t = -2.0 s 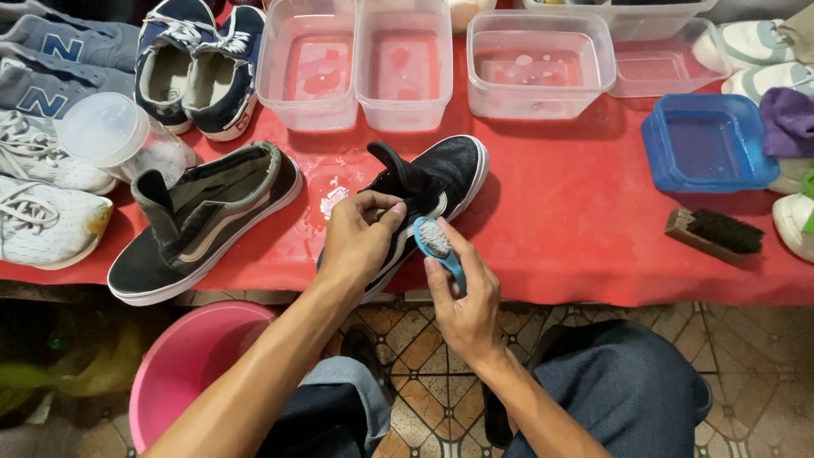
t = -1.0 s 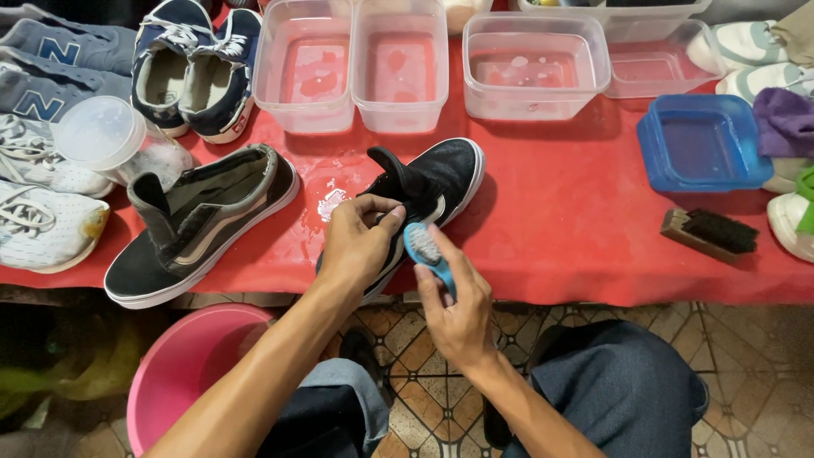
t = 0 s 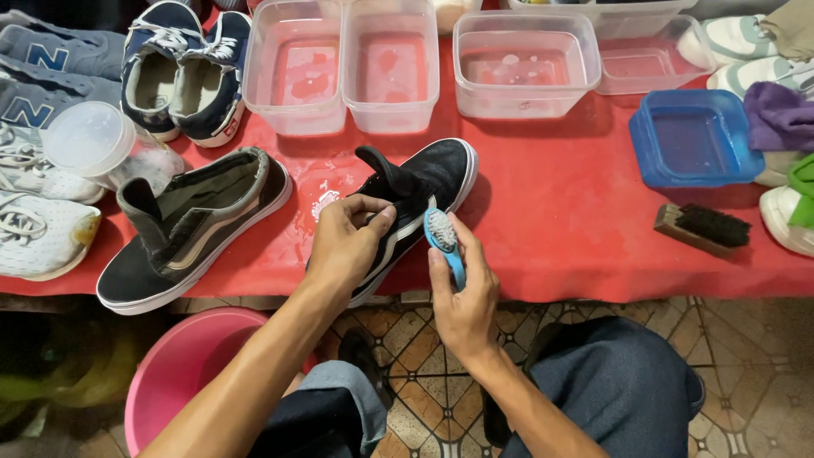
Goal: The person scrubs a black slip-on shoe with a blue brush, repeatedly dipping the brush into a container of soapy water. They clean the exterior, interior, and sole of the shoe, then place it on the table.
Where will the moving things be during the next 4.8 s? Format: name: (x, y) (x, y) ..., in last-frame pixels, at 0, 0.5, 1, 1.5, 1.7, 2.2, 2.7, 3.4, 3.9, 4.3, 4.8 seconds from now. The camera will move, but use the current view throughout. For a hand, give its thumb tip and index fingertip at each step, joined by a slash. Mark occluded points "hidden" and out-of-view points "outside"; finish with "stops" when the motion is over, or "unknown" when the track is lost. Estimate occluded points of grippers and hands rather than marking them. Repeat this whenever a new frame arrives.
blue brush with white bristles: (452, 258) (446, 263) (449, 261) (437, 266) (433, 271) (448, 263) (445, 263) (455, 257) (442, 265) (465, 240) (465, 243)
right hand: (433, 253)/(447, 215) (423, 258)/(434, 218) (428, 256)/(440, 216) (421, 260)/(429, 218) (417, 264)/(424, 222) (429, 256)/(440, 218) (422, 261)/(428, 222) (441, 247)/(441, 214) (425, 255)/(431, 216) (445, 235)/(450, 200) (449, 238)/(454, 206)

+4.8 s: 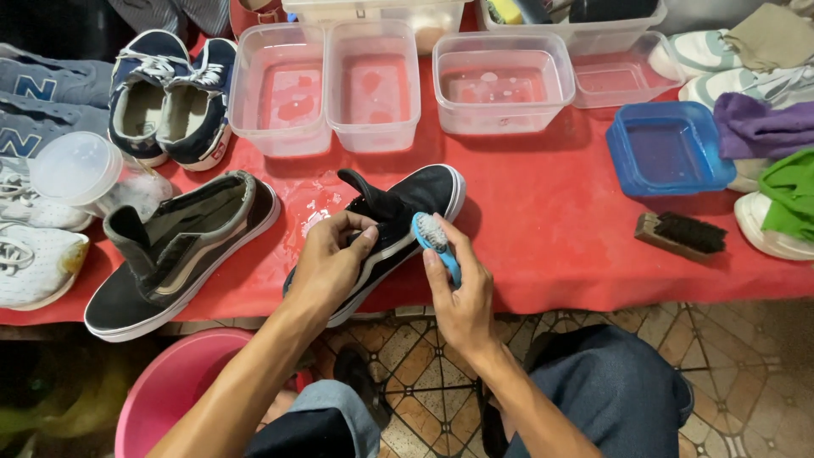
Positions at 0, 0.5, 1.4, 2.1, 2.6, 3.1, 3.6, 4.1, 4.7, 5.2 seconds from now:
black sneaker with white stripe: (385, 239) (382, 237) (381, 239) (375, 238) (360, 245) (379, 236) (392, 228) (386, 230) stops
blue brush with white bristles: (446, 257) (446, 256) (433, 268) (407, 281) (399, 284) (439, 259) (437, 268) (431, 274) (432, 273) (439, 269)
left hand: (373, 236)/(378, 232) (371, 230)/(375, 225) (372, 231)/(376, 226) (361, 230)/(364, 223) (323, 287)/(331, 245) (343, 309)/(372, 269) (360, 287)/(359, 255) (355, 290)/(355, 252) stops
right hand: (430, 253)/(434, 221) (429, 249)/(437, 213) (416, 266)/(419, 230) (384, 285)/(384, 247) (377, 282)/(377, 243) (419, 263)/(423, 224) (410, 276)/(409, 239) (402, 285)/(397, 248) (403, 283)/(398, 244) (409, 273)/(406, 236)

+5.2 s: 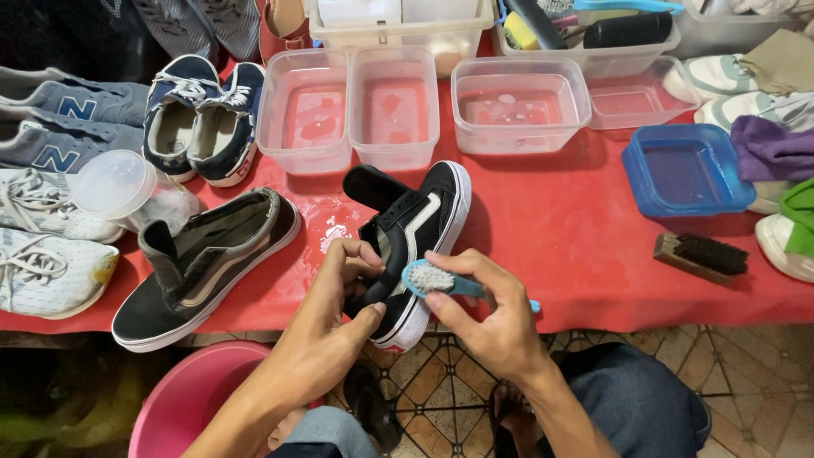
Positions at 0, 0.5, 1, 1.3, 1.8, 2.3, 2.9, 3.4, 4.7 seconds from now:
left hand: (377, 310)/(380, 271) (372, 308)/(377, 271) (372, 310)/(374, 271) (370, 311)/(371, 268) (370, 311)/(371, 270) (377, 297)/(372, 266) (379, 287)/(380, 263) (382, 278)/(387, 244) (379, 280)/(388, 246)
right hand: (432, 291)/(430, 254) (425, 295)/(423, 257) (421, 298)/(418, 259) (419, 301)/(414, 263) (419, 296)/(417, 257) (428, 291)/(424, 254) (438, 279)/(439, 245) (427, 291)/(424, 252) (411, 306)/(411, 270)

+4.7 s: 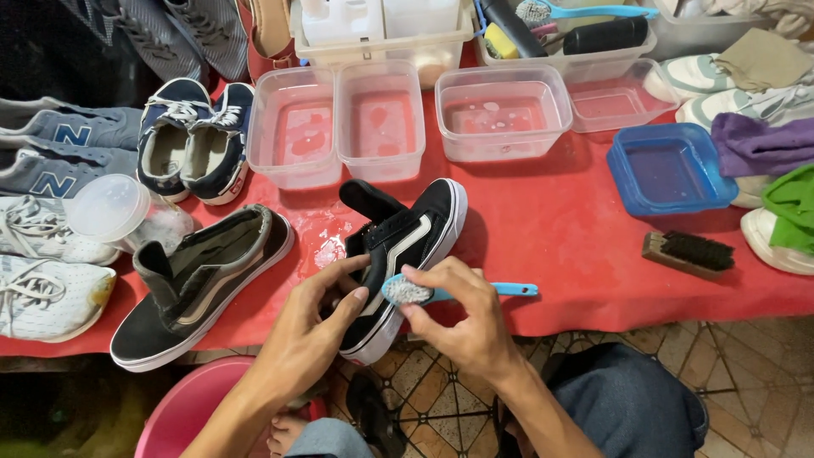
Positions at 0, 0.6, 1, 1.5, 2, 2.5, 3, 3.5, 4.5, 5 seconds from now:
blue brush with white bristles: (441, 293) (456, 282) (458, 279) (448, 286) (437, 297) (448, 289) (441, 295) (439, 298) (438, 296) (457, 284)
left hand: (365, 291)/(375, 256) (372, 287)/(372, 260) (379, 304)/(383, 279) (373, 305)/(379, 271) (372, 306)/(383, 288) (387, 277)/(378, 300) (380, 273)/(396, 284) (376, 276)/(380, 296) (374, 268)/(388, 270) (371, 270)/(383, 267)
right hand: (399, 314)/(397, 279) (418, 287)/(420, 252) (419, 285)/(418, 249) (410, 290)/(412, 253) (404, 295)/(405, 260) (413, 286)/(415, 255) (406, 293)/(410, 257) (407, 295)/(409, 259) (402, 297)/(407, 260) (414, 283)/(423, 248)

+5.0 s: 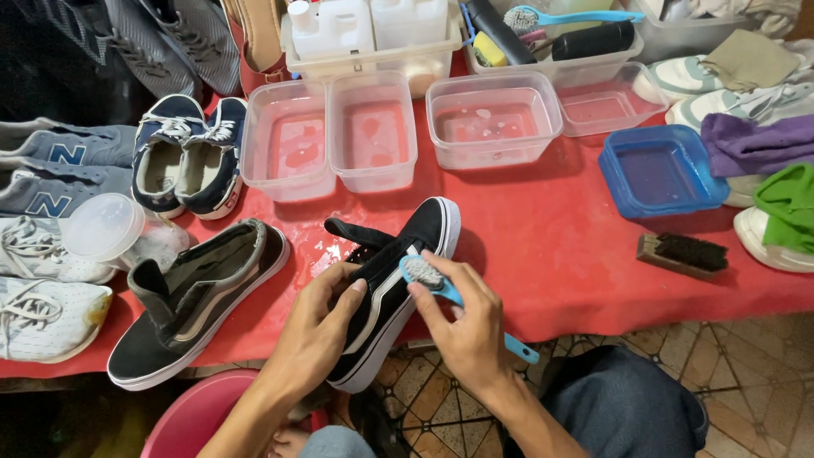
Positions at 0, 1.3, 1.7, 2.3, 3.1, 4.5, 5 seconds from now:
blue brush with white bristles: (452, 294) (476, 282) (480, 280) (463, 289) (472, 283) (469, 288) (456, 301)
left hand: (365, 283)/(378, 278) (368, 286)/(378, 292) (368, 287)/(376, 295) (368, 288)/(376, 294) (365, 285)/(374, 297) (362, 284)/(375, 288) (361, 285)/(372, 285)
right hand: (408, 295)/(417, 258) (431, 278)/(437, 246) (435, 279)/(439, 246) (425, 291)/(425, 257) (435, 279)/(438, 248) (428, 282)/(435, 252) (416, 292)/(420, 258)

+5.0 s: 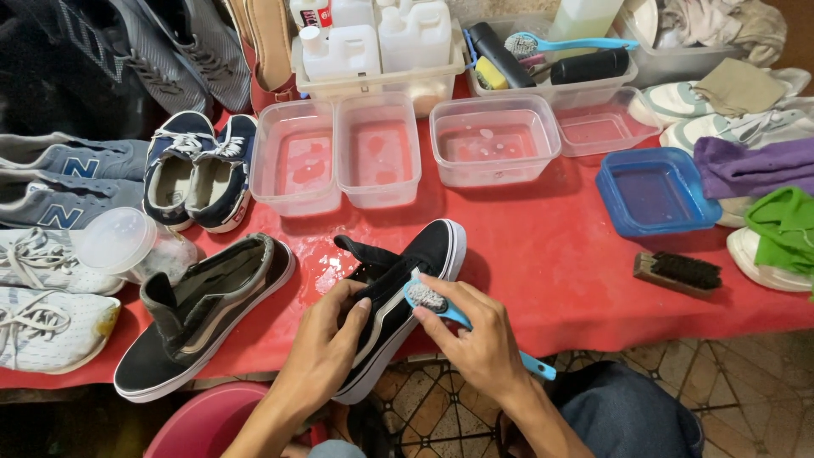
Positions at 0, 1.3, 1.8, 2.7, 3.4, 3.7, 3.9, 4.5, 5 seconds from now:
blue brush with white bristles: (459, 317) (455, 313) (452, 312) (453, 313) (453, 315) (453, 316) (463, 309) (468, 303) (477, 298)
left hand: (367, 300)/(378, 299) (379, 294)/(365, 270) (381, 295)/(364, 277) (378, 296)/(359, 279) (380, 296)/(362, 279) (380, 296)/(361, 280) (380, 296)/(363, 280) (383, 299)/(366, 284) (386, 301)/(370, 281)
right hand: (421, 308)/(425, 274) (428, 308)/(426, 272) (423, 312)/(426, 272) (419, 316)/(422, 278) (419, 311)/(425, 273) (416, 316)/(419, 279) (427, 305)/(434, 271) (431, 302)/(436, 267) (438, 296)/(447, 259)

